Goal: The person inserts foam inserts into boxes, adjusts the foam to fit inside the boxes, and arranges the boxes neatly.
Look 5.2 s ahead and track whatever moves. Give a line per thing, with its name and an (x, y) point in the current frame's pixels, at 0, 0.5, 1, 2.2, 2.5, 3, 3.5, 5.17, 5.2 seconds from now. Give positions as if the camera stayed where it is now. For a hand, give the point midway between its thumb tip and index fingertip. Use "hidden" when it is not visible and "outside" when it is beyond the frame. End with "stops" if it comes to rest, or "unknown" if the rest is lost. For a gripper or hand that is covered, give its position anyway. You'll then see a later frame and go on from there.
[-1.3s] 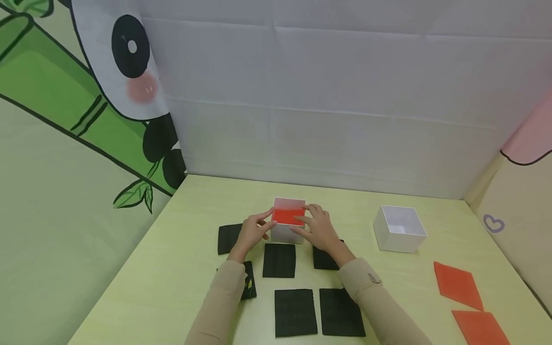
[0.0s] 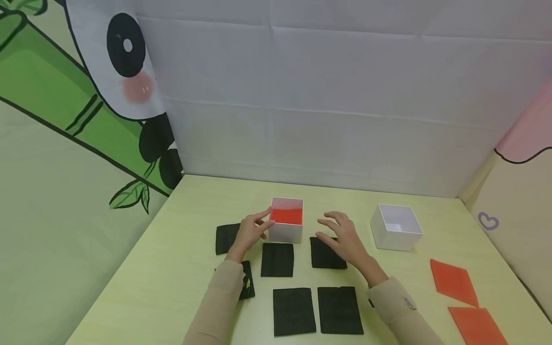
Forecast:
right hand: (309, 228) (323, 232) (340, 238) (394, 253) (412, 254) (423, 254) (427, 260) (431, 275) (431, 275)

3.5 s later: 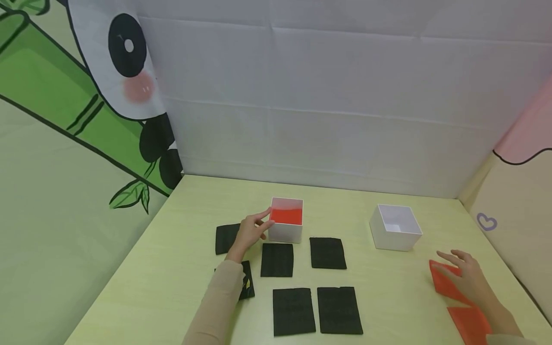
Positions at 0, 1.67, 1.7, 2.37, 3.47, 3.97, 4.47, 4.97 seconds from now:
red foam square: (448, 282) (450, 279) (450, 279) (454, 281) (454, 283) (449, 284) (444, 286) (430, 285)
right hand: (426, 261) (430, 275) (430, 275) (434, 278) (439, 268) unknown

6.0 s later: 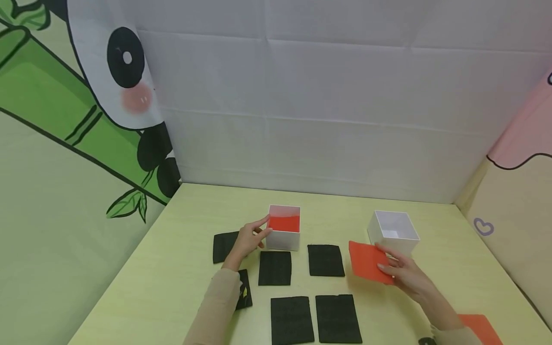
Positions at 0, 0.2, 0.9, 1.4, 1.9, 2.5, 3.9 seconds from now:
red foam square: (371, 263) (362, 259) (344, 238) (327, 228) (310, 222) (294, 213) (283, 215)
right hand: (365, 252) (359, 245) (343, 233) (326, 223) (310, 216) (296, 207) (273, 218)

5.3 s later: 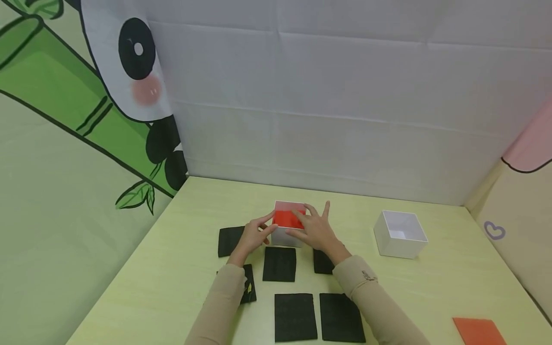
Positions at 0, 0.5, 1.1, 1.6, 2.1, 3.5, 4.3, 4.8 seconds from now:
right hand: (281, 219) (281, 220) (291, 222) (302, 228) (315, 235) (377, 271) (409, 287) (430, 302)

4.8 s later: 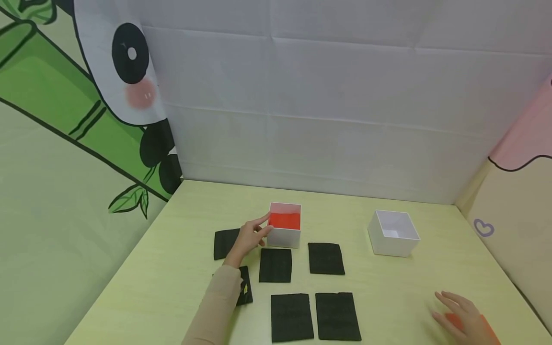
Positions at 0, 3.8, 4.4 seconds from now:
red foam square: (473, 329) (436, 310) (413, 299)
right hand: (421, 303) (431, 302) (411, 294)

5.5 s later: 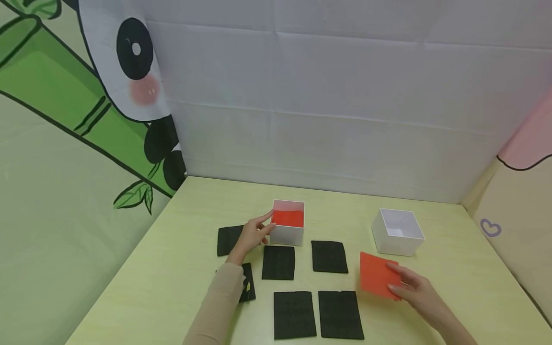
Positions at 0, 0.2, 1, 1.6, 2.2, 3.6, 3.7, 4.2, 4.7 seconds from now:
red foam square: (379, 276) (372, 270) (352, 248) (335, 237) (314, 217) (288, 213) stops
right hand: (377, 272) (369, 266) (350, 247) (335, 235) (315, 215) (288, 209) (287, 210) (285, 216) (272, 223)

